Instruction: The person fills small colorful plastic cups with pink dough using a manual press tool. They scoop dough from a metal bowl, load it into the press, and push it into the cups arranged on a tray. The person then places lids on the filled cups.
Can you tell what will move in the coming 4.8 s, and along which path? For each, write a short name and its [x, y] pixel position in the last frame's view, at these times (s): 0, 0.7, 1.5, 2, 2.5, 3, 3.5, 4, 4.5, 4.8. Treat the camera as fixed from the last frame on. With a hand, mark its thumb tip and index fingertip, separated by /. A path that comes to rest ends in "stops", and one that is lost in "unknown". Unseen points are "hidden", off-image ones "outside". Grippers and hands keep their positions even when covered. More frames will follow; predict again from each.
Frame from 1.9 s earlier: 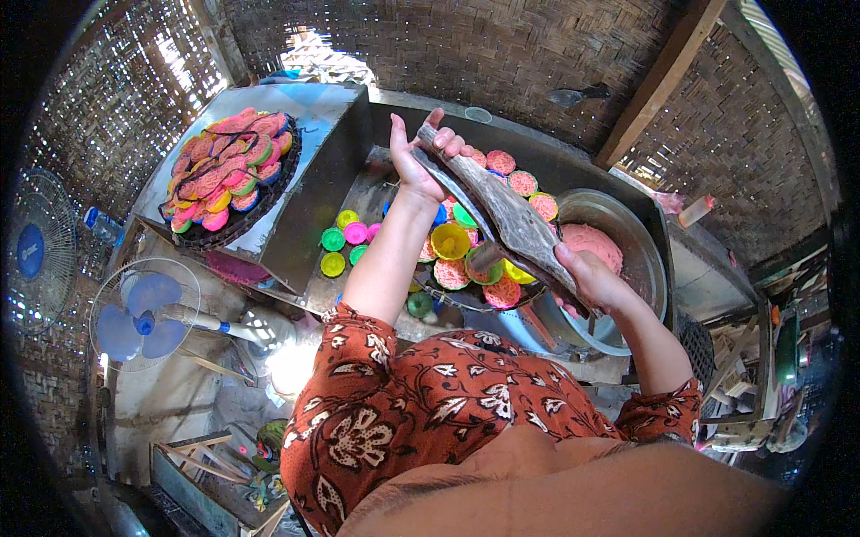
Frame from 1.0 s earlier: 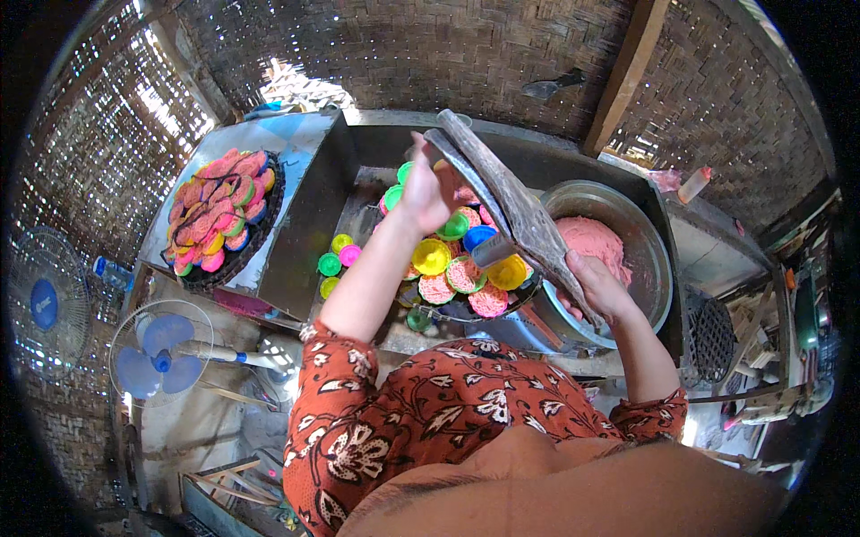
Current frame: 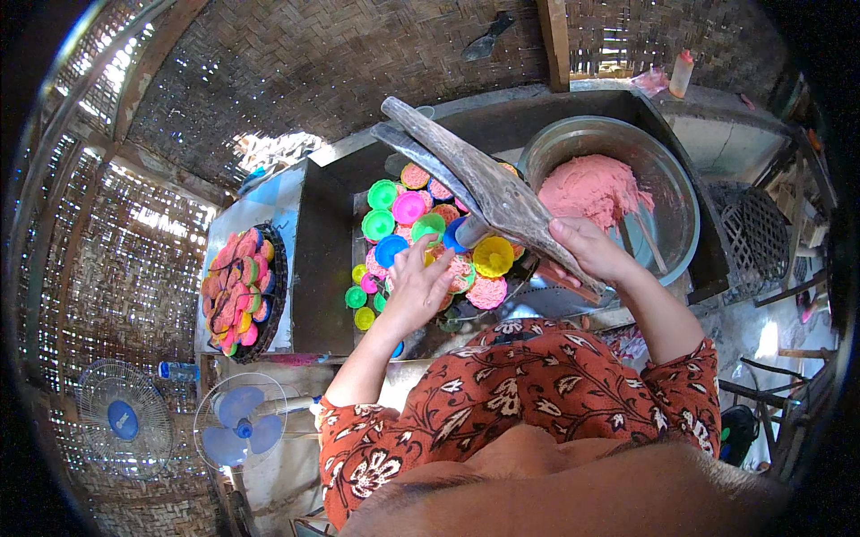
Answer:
wooden press handle with white plunger: [497, 199] [559, 116] [623, 174] [356, 247] [259, 361] [276, 367] [383, 253] [559, 241] [566, 230] [548, 225]
dark press handle with metal cylinder: [480, 217] [527, 128] [427, 217] [272, 342] [251, 404] [251, 409] [258, 364] [575, 183] [584, 174] [562, 165]
flat dough spatula: [646, 236] [646, 236] [646, 236] [634, 222] [610, 202] [600, 246] [613, 250] [669, 187] [702, 196] [687, 193]
left hand: [453, 276]/[450, 257] [537, 180]/[521, 172] [457, 206]/[467, 186] [260, 346]/[270, 300] [236, 414]/[225, 363] [242, 423]/[227, 364] [261, 336]/[253, 305] [578, 185]/[567, 155] [593, 181]/[582, 150] [564, 169]/[558, 138]
right hand: [552, 220]/[540, 251] [540, 157]/[552, 86] [684, 192]/[692, 150] [643, 235]/[637, 222] [619, 205]/[612, 198] [611, 247]/[603, 243] [631, 245]/[624, 238] [698, 210]/[676, 213] [669, 200]/[663, 167] [698, 203]/[692, 180]

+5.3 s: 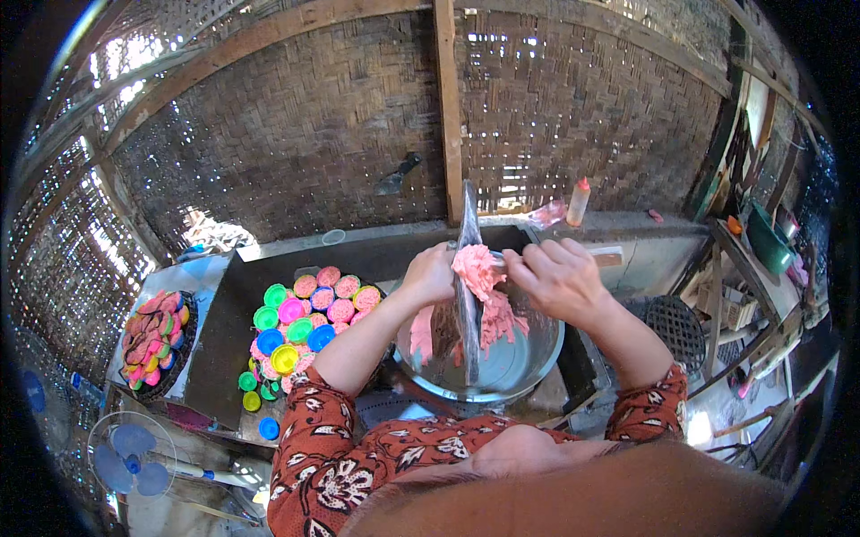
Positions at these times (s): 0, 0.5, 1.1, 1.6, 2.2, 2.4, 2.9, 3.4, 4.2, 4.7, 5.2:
wooden press handle with white plunger: [446, 326] [442, 309] [439, 309] [431, 300] [456, 288] [455, 297] [454, 311] [408, 312] [316, 313] [324, 293] [271, 294]
dark press handle with metal cylinder: [468, 279] [431, 266] [455, 262] [413, 244] [441, 245] [436, 249] [430, 246] [304, 238] [316, 326] [318, 321] [261, 360]
flat dough spatula: [544, 262] [545, 236] [521, 251] [537, 227] [509, 244] [495, 263] [483, 275] hidden hidden hidden hidden
left hand: [467, 277]/[462, 259] [438, 268]/[435, 248] [451, 262]/[449, 245] [428, 253]/[426, 234] [428, 225]/[436, 221] [437, 245]/[433, 238] [428, 235]/[434, 236] [345, 261]/[342, 243] [342, 368]/[336, 307] [337, 349]/[329, 317] [173, 334]/[171, 194]
right hand: [527, 273]/[520, 258] [567, 255]/[571, 231] [520, 256]/[524, 247] [557, 241]/[557, 227] [519, 260]/[526, 251] [502, 275]/[508, 266] [493, 289]/[500, 279] [476, 312]/[445, 310] [350, 394]/[312, 318] [348, 392]/[340, 298] [377, 348]/[361, 368]

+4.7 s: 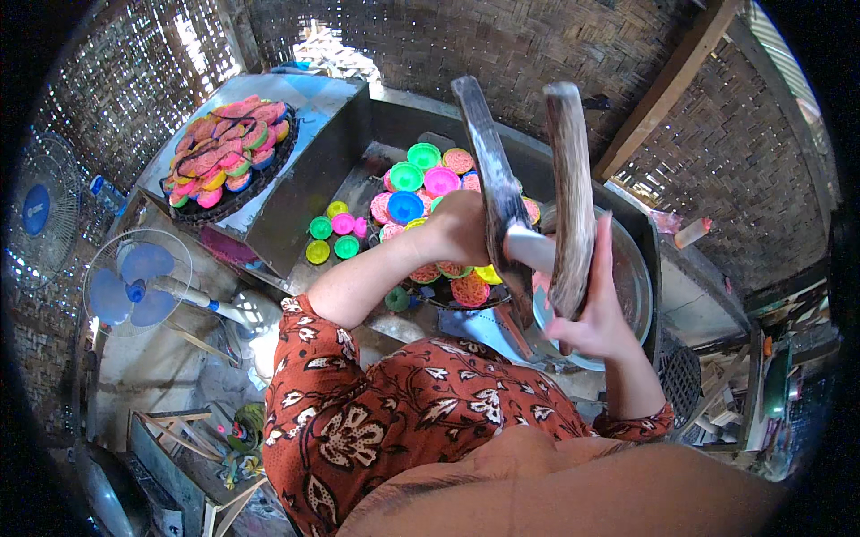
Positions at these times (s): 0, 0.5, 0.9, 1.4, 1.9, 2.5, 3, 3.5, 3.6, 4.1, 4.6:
wooden press handle with white plunger: [570, 215] [619, 230] [604, 185] [544, 193] [516, 207] [506, 214] [506, 151] [492, 177] [483, 181] [467, 179] [462, 184]
dark press handle with metal cylinder: [507, 222] [494, 268] [535, 240] [493, 226] [476, 233] [468, 232] [457, 184] [453, 199] [447, 203] [441, 197] [439, 198]
left hand: [516, 264]/[521, 224] [405, 191]/outside [482, 136]/[536, 31] [415, 94]/[468, 93] [387, 116]/[430, 115] [380, 117]/[420, 121] [336, 44]/[411, 14] [348, 92]/[399, 72] [338, 102]/[388, 80] [333, 102]/[380, 83] [335, 100]/[378, 88]
right hand: [542, 330]/[583, 231] [619, 314]/[535, 297] [615, 287]/[550, 289] [614, 272]/[559, 279] [593, 284]/[551, 290] [584, 298]/[554, 304] [599, 252]/[539, 248] [562, 210]/[527, 230] [556, 213]/[524, 240] [536, 211]/[519, 226] [530, 225]/[519, 229]

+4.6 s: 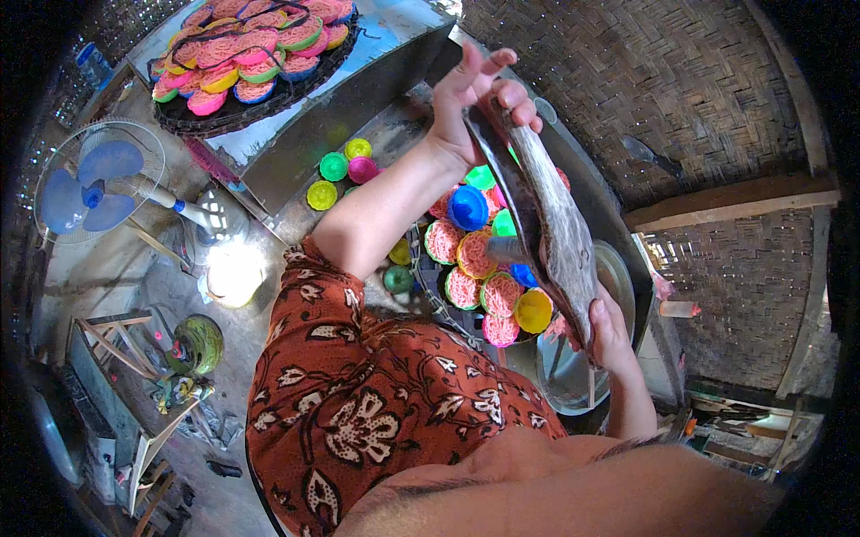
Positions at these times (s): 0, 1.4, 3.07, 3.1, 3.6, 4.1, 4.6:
wooden press handle with white plunger: [560, 235] [532, 187] [551, 189] [552, 190] [600, 220] [664, 347] [642, 422]
dark press handle with metal cylinder: [525, 235] [509, 196] [528, 188] [529, 189] [578, 213] [623, 313] [611, 318]
left hand: [451, 42]/[515, 57] [425, 5]/[484, 29] [470, 188]/[459, 179] [467, 197]/[460, 184] [471, 192]/[488, 148] [595, 315]/[596, 309] [578, 325]/[590, 311]
right hand: [596, 300]/[570, 281] [580, 237]/[549, 270] [566, 254]/[537, 256] [567, 257]/[538, 257] [596, 288]/[567, 277] [639, 345]/[691, 329] [641, 422]/[680, 410]

